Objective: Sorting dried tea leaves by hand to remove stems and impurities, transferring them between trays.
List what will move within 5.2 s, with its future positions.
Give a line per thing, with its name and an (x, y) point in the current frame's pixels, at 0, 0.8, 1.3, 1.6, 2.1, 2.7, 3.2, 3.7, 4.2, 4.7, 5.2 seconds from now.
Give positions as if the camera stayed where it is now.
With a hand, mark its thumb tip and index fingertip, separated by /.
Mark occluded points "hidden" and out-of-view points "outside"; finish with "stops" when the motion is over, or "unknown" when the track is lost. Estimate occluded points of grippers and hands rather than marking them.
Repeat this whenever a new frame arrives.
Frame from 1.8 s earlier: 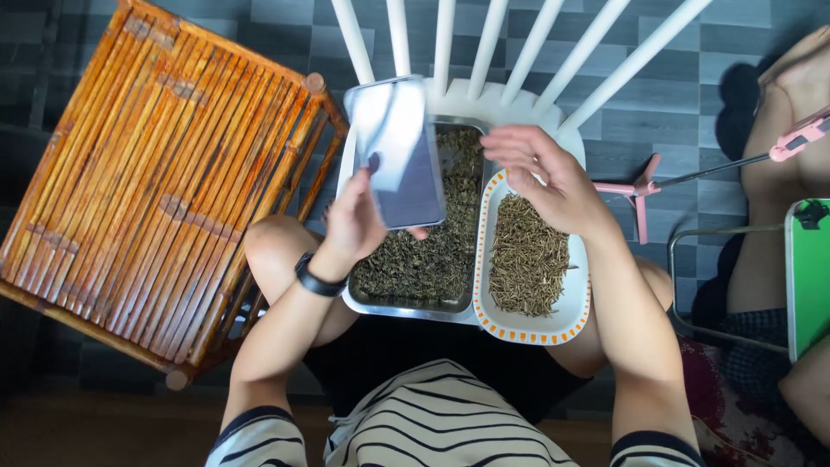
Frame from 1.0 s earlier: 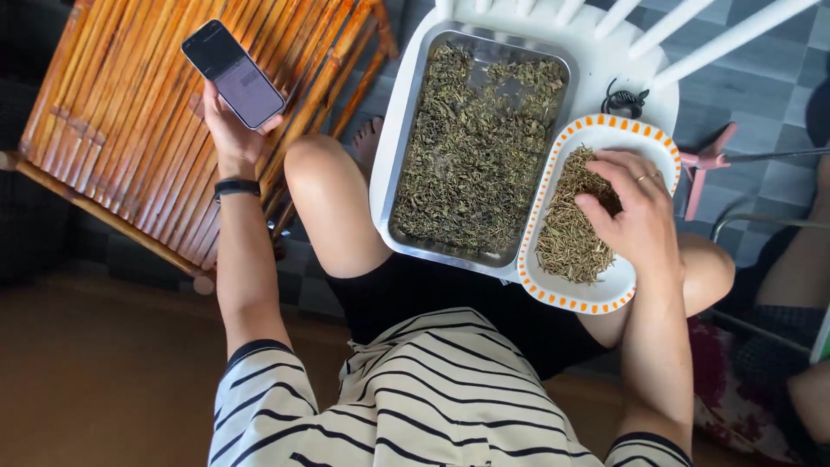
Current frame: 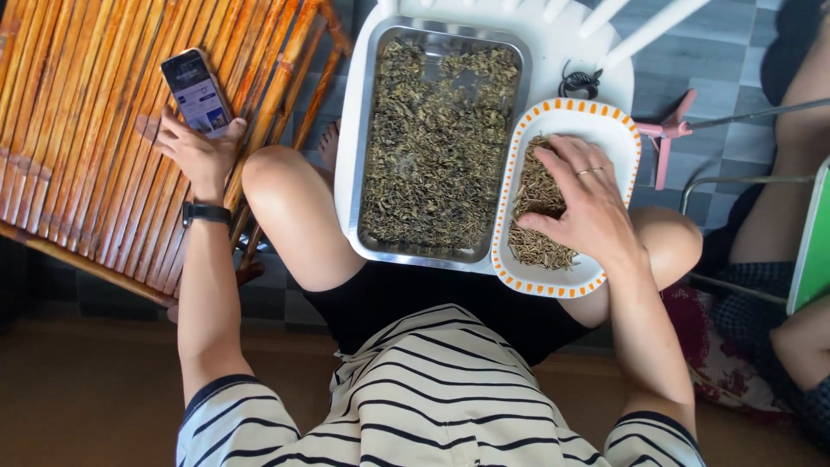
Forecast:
white tray with orange-striped rim: (564, 198) (566, 197) (577, 158) stops
handful of dried tea leaves: hidden hidden hidden hidden hidden hidden (470, 110) (456, 112) (453, 116) (453, 126) (458, 143)
left hand: (242, 120)/(169, 106) (458, 163)/(492, 112) (465, 122)/(481, 122) (459, 105)/(480, 97) (450, 146)/(473, 59) (451, 152)/(460, 80) (466, 112)/(486, 94) (441, 69)/(478, 78) (444, 78)/(466, 86) (441, 82)/(476, 91) (446, 87)/(462, 88)
right hand: (517, 221)/(537, 153) (565, 114)/(558, 99) (570, 66)/(563, 45) (511, 103)/(505, 71) (484, 130)/(485, 63) (469, 163)/(472, 101) (486, 111)/(482, 96) (513, 86)/(493, 83) (492, 98)/(483, 100) (478, 114)/(473, 109) (467, 122)/(461, 111)

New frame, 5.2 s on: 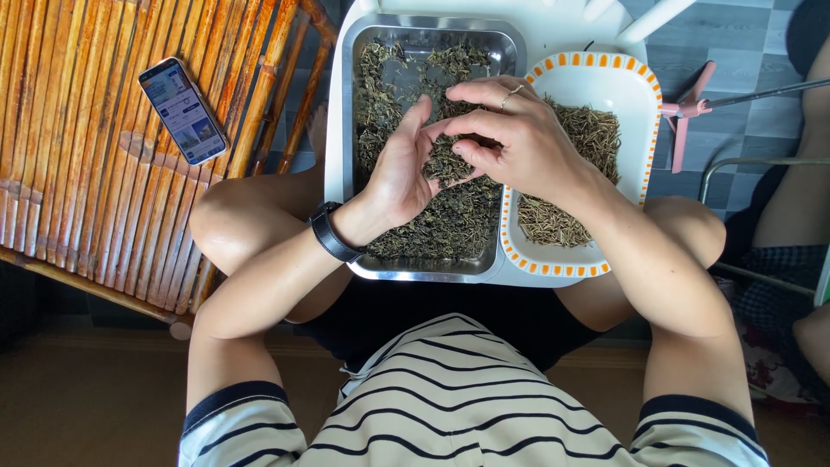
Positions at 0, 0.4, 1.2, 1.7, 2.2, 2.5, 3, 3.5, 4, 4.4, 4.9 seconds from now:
left hand: (429, 102)/(449, 97) (434, 107)/(451, 108) (455, 123)/(468, 137) (468, 170)/(459, 160) (340, 74)/(330, 50) (352, 124)/(341, 114) (445, 95)/(439, 103) (516, 117)/(510, 121) (498, 107)/(513, 79) (505, 76)/(484, 25) outside/(461, 29)
right hand: (455, 137)/(448, 127) (467, 130)/(462, 127) (472, 127)/(462, 122) (476, 123)/(469, 118) (435, 226)/(401, 118) (437, 176)/(413, 118) (371, 229)/(333, 149) (397, 224)/(359, 173) (399, 193)/(359, 142) (386, 192)/(360, 108) (411, 152)/(399, 127)

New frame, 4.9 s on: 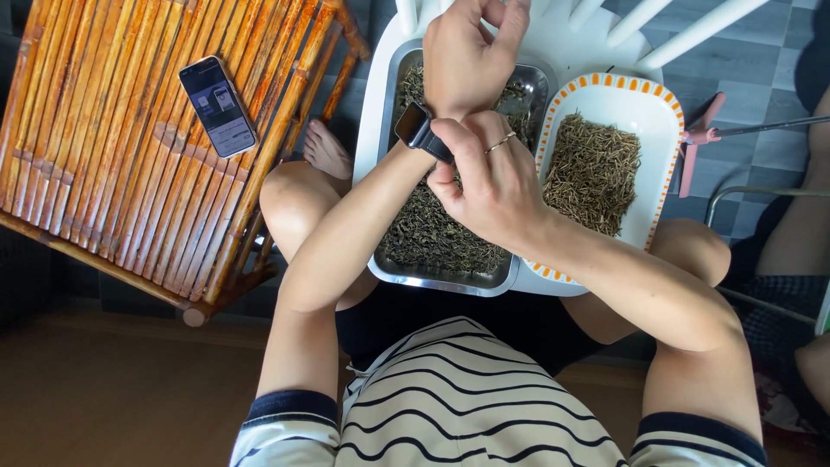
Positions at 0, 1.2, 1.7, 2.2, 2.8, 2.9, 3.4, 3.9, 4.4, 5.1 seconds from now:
left hand: outside/(501, 40) (466, 179)/(475, 132) (457, 149)/(482, 132) (463, 193)/(461, 109) (463, 161)/(474, 143) (460, 157)/(473, 143) (463, 161)/(464, 166) (213, 92)/(159, 92) (243, 102)/(182, 103) (238, 106)/(186, 102)
right hand: (448, 151)/(440, 127) (492, 170)/(489, 140) (505, 148)/(500, 142) (482, 194)/(480, 134) (493, 150)/(484, 145) (494, 152)/(489, 147) (496, 159)/(503, 161) (489, 165)/(497, 153) (490, 172)/(491, 158) (491, 174)/(492, 159)

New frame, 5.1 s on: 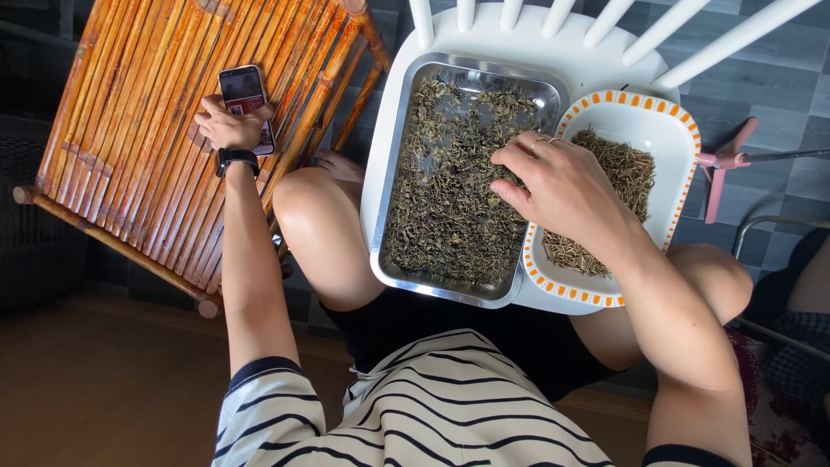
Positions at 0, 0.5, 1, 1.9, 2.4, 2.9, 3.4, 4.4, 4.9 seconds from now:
handful of dried tea leaves: hidden hidden hidden hidden hidden hidden hidden (520, 176) (505, 164)
left hand: (267, 111)/(219, 105) (270, 111)/(219, 105) (270, 113)/(220, 102) (270, 112)/(221, 103) (269, 123)/(217, 102) (364, 101)/(348, 61) (480, 191)/(501, 174) (514, 144)/(545, 149) (495, 136)/(512, 143)
right hand: (495, 184)/(497, 169) (493, 184)/(498, 168) (494, 184)/(498, 168) (494, 182)/(498, 166) (498, 183)/(502, 165) (512, 177)/(508, 151) (539, 171)/(538, 151) (552, 155)/(551, 155) (509, 183)/(512, 179)

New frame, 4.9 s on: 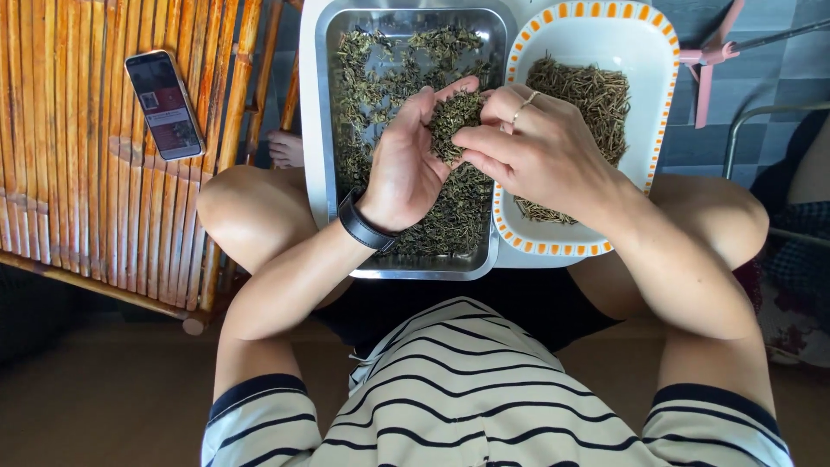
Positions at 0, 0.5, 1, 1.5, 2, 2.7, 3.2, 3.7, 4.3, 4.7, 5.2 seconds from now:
left hand: (434, 94)/(456, 99) (436, 96)/(456, 103) (432, 96)/(455, 95) (420, 88)/(470, 79) (419, 87)/(470, 76) (415, 89)/(470, 79) (421, 92)/(472, 80) (423, 94)/(469, 86) (467, 209)/(489, 97) (434, 141)/(455, 124) (473, 186)/(476, 89)
right hand: (463, 145)/(464, 141) (470, 131)/(477, 139) (484, 119)/(471, 117) (495, 98)/(491, 110) (481, 113)/(487, 117) (467, 120)/(465, 130) (456, 135)/(456, 144) (549, 117)/(545, 130) (587, 66)/(572, 74) (578, 64)/(564, 72) (585, 66)/(573, 71)

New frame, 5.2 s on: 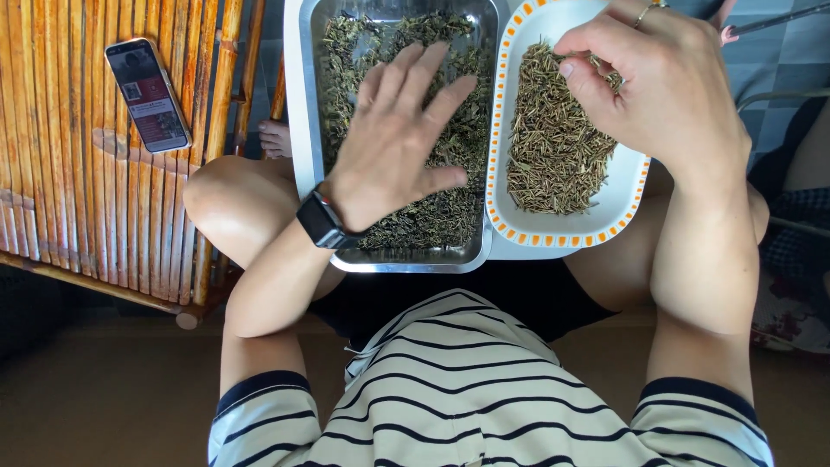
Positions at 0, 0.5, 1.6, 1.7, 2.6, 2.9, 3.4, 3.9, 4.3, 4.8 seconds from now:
handful of dried tea leaves: hidden hidden (431, 123) (434, 126) (426, 141) (425, 139) (430, 139) (434, 143) (438, 149) (431, 142)
left hand: (466, 177)/(469, 75) (486, 189)/(475, 80) (412, 80)/(461, 81) (411, 86)/(461, 82) (416, 106)/(450, 86) (416, 103)/(454, 83) (418, 105)/(447, 94) (427, 110)/(465, 96) (462, 131)/(473, 117) (469, 146)/(471, 143)
right hand: (582, 51)/(570, 57) (572, 59)/(562, 60) (524, 109)/(511, 104) (500, 118)/(494, 116) (464, 124)/(467, 142) (456, 133)/(448, 140) (470, 123)/(468, 130) (489, 114)/(481, 121) (475, 103)/(472, 113) (481, 128)/(481, 138)

